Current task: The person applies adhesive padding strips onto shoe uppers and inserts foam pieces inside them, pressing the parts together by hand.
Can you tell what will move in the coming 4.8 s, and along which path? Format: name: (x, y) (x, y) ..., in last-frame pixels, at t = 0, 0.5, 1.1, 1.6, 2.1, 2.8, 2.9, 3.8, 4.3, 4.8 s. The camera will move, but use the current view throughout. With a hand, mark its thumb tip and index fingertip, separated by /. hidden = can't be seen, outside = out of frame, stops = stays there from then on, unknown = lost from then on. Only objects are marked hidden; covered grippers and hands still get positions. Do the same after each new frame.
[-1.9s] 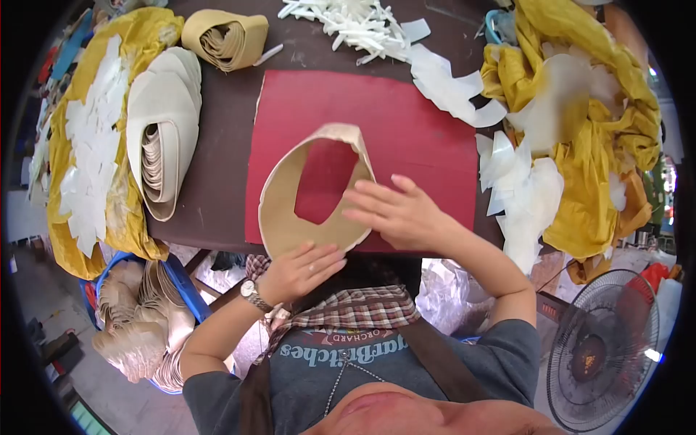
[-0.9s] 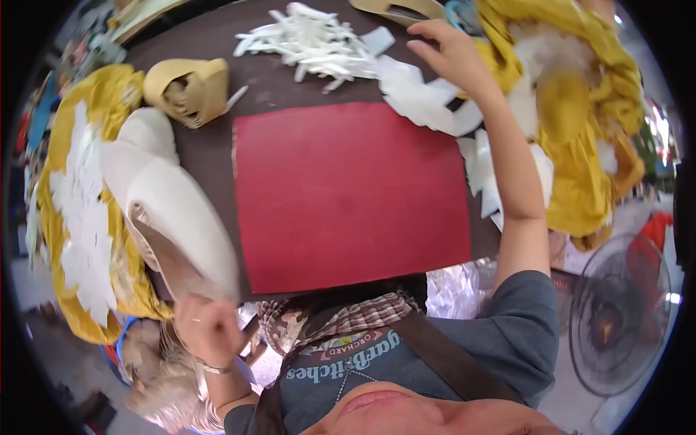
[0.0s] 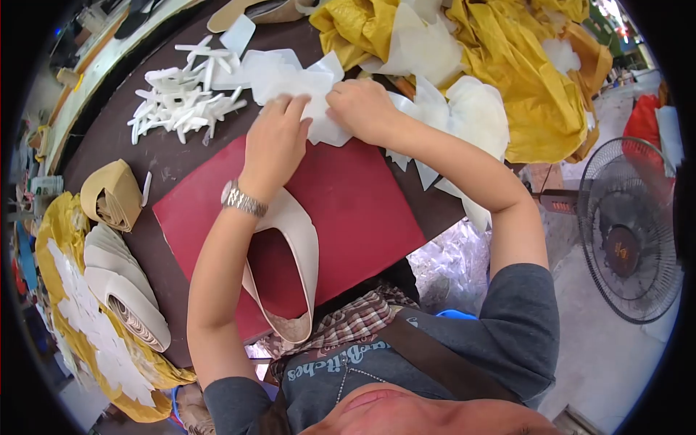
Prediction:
cream shoe upper: (285, 250) (285, 250) (285, 250) (285, 250) (285, 250) (285, 250) (285, 250) (285, 250) (285, 250) (278, 270)
white adhesive toe piece: hidden (417, 99) (410, 119) (349, 150) (299, 186) (320, 208) (309, 200) (190, 190) (262, 192) (299, 173)
left hand: (309, 127)/(305, 104) (331, 129)/(344, 102) (410, 127)/(407, 106) (349, 164)/(352, 150) (286, 222)/(277, 196) (284, 224)/(299, 216) (246, 200)/(263, 204) (140, 215)/(148, 208) (199, 219)/(206, 206) (278, 278)/(266, 256)
right hand: (328, 112)/(335, 104) (405, 111)/(420, 101) (417, 141)/(419, 122) (404, 180)/(401, 144) (307, 247)/(298, 227) (300, 226)/(299, 225) (305, 215)/(308, 218) (446, 150)/(448, 161) (305, 242)/(293, 238) (309, 189)/(304, 191)

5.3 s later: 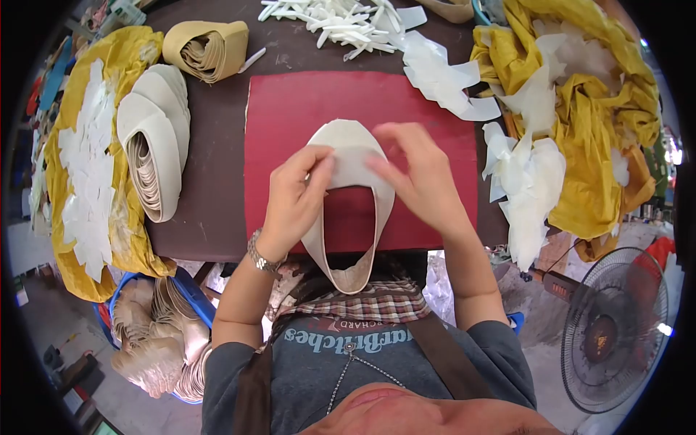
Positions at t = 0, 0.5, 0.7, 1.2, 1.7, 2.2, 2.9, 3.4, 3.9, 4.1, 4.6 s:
cream shoe upper: (348, 201) (344, 201) (341, 201) (314, 164) (305, 163) (305, 163) (305, 163) (285, 145) (279, 154) (282, 159) (298, 171)
white adhesive toe piece: (350, 165) (340, 147) (334, 147) (297, 111) (291, 106) (291, 106) (291, 106) (243, 149) (240, 146) (244, 153) (256, 163)
white adhesive padding strip: hidden hidden hidden (487, 106) (468, 117) (495, 123) (386, 193) (354, 180) (349, 204) stops
left hand: (330, 162)/(330, 152) (315, 146)/(310, 142) (306, 158)/(298, 156) (333, 174)/(333, 156) (437, 127)/(453, 91) (450, 96)/(449, 80) (315, 248)/(317, 203) (326, 179)/(327, 141) (323, 214)/(325, 181) (329, 214)/(330, 193) (329, 203)/(335, 189)
right hand: (372, 159)/(383, 137) (352, 135)/(365, 146) (359, 156)/(380, 149) (478, 114)/(482, 103) (472, 132)/(473, 130) (499, 138)/(499, 124) (402, 192)/(392, 189) (357, 174)/(347, 149) (345, 196)/(329, 175) (342, 205)/(333, 182) (341, 190)/(370, 140)

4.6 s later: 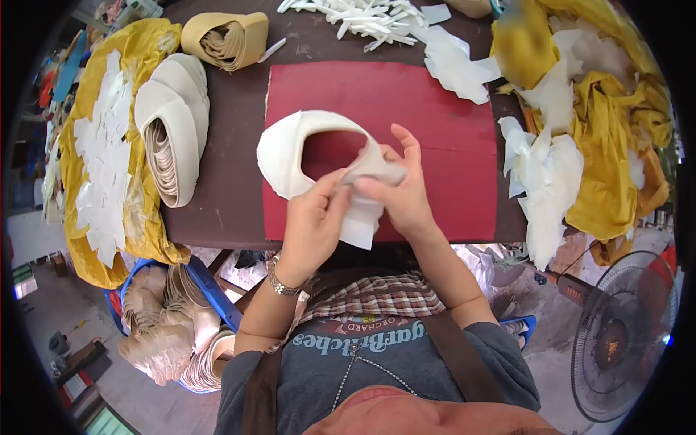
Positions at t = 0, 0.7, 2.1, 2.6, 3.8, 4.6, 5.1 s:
cream shoe upper: (318, 158) (327, 150) (342, 174) (352, 174) (366, 177) stops
white adhesive toe piece: (275, 150) (306, 116) (326, 148) (331, 148) (349, 132) stops
white adhesive padding strip: (368, 196) (353, 195) (378, 211) (392, 213) (397, 174) stops
white foam stick: hidden hidden hidden hidden hidden (429, 41) (414, 40)
pile of white foam sticks: (359, 17) (359, 17) (359, 17) (359, 17) (359, 17) (350, 9) (345, 10)
pile of white adhesive strips: (457, 63) (457, 63) (457, 63) (457, 63) (457, 63) (487, 96) (485, 93)
left hand: (349, 189)/(356, 175) (331, 204)/(329, 184) (376, 180)/(377, 166) (389, 186)/(390, 169) (308, 138)/(313, 123) (386, 0)/outside (413, 41)/(426, 38)
right hand: (362, 176)/(391, 128) (332, 67)/(335, 63) (389, 175)/(399, 159) (412, 179)/(421, 173) (481, 198)/(486, 181) (482, 59)/(487, 50) (481, 63)/(486, 50)

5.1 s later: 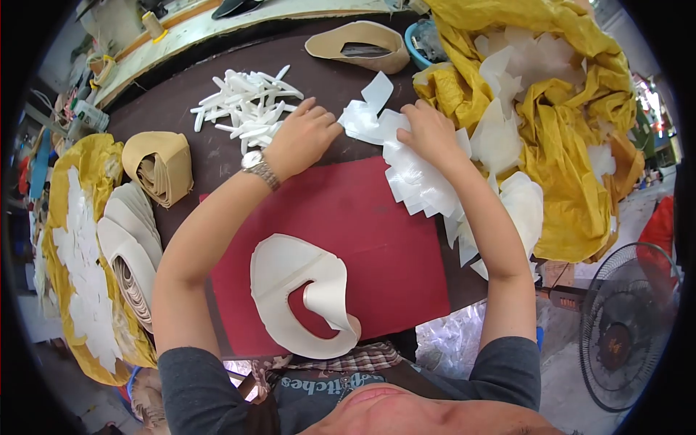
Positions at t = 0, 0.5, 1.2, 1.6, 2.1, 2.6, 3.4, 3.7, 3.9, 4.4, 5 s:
cream shoe upper: (302, 295) (302, 295) (317, 291) (317, 296) (330, 268) (328, 262) (328, 267) (331, 280) (331, 280) (340, 273) (371, 299)
white adhesive toe piece: (280, 254) (280, 254) (291, 252) (285, 258) (300, 227) (302, 224) (306, 223) (300, 237) (300, 237) (313, 224) (359, 254)
white adhesive padding strip: (324, 297) (324, 297) (340, 297) (350, 308) (359, 272) (361, 273) (367, 275) (363, 291) (363, 291) (374, 280) (400, 314)
white foam stick: (323, 136) (301, 147) hidden hidden hidden hidden hidden hidden hidden hidden hidden
tan shoe lining: hidden hidden hidden hidden (125, 212) (123, 206) (136, 235) (208, 332) (218, 353) (216, 355) (250, 349)
left hand: (323, 137)/(335, 130) (282, 141)/(280, 127) (273, 264)/(281, 255) (257, 291)/(257, 276) (155, 339)/(149, 340) (168, 207)/(152, 206) (143, 263)/(145, 262) (207, 357)/(217, 345) (234, 380)/(237, 355) (248, 370)/(244, 355) (270, 369)/(275, 358)
right hand: (403, 134)/(405, 115) (342, 177)/(339, 161) (344, 356)/(356, 358) (329, 363)/(341, 362) (336, 328)/(333, 309) (320, 343)/(329, 332) (320, 347)/(323, 321) (257, 357)/(247, 329) (258, 374)/(261, 364) (358, 342)/(362, 323) (359, 364)/(361, 345)

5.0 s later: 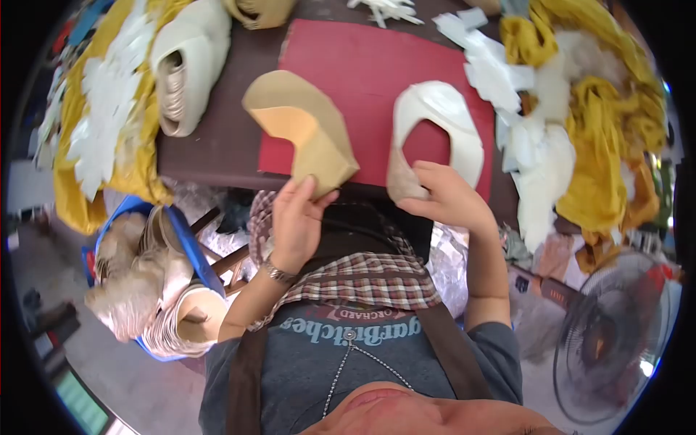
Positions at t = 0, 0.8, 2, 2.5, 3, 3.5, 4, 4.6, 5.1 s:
cream shoe upper: (437, 139) (417, 123) (363, 103) (343, 45) (318, 77) (304, 63) (338, 54) (379, 115) (393, 109)
white adhesive toe piece: (437, 100) hidden hidden hidden hidden hidden hidden (384, 67) (380, 62)
tan shoe lining: (308, 130) (344, 116) (336, 63) (322, 73) (314, 79) (313, 76) (295, 74) (379, 124) (410, 96)
left hand: (306, 178)/(318, 167) (374, 131)/(405, 133) (349, 132)/(352, 142) (316, 73)/(331, 59) (327, 152)/(341, 128) (349, 147)/(359, 117) (346, 127)/(346, 96) (312, 153)/(304, 119) (405, 96)/(397, 119)
right hand: (405, 204)/(412, 186) (417, 158)/(403, 122) (361, 122)/(362, 79) (356, 101)/(371, 17) (380, 94)/(373, 63) (337, 66)/(334, 60) (316, 41)/(308, 49) (375, 121)/(389, 119) (420, 71)/(413, 76)

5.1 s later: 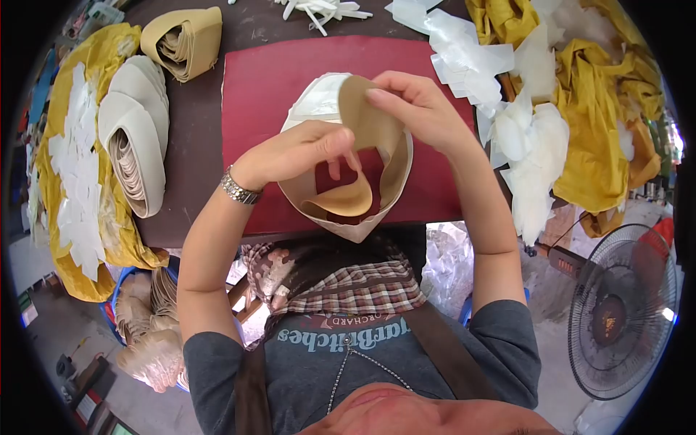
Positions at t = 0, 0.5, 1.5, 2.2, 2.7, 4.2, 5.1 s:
cream shoe upper: (346, 158) (342, 128) (347, 129) (313, 157) (303, 160) (328, 151) (268, 130)
white adhesive toe piece: (321, 96) (288, 100) hidden (256, 130) (241, 129) hidden hidden
tan shoe lining: (359, 147) (348, 110) (343, 135) (312, 153) (301, 157) (325, 149) (277, 132)
left hand: (354, 146)/(356, 160) (324, 123)/(335, 125) (344, 157)/(340, 148) (294, 179)/(292, 160) (280, 183)/(231, 135) (283, 175)/(291, 90) (226, 159)/(229, 184)
right hand: (371, 96)/(365, 100) (358, 228)/(346, 210) (403, 177)/(395, 142) (347, 235)/(289, 209) (275, 119)/(282, 101) (325, 117)/(339, 103) (292, 106)/(299, 81)

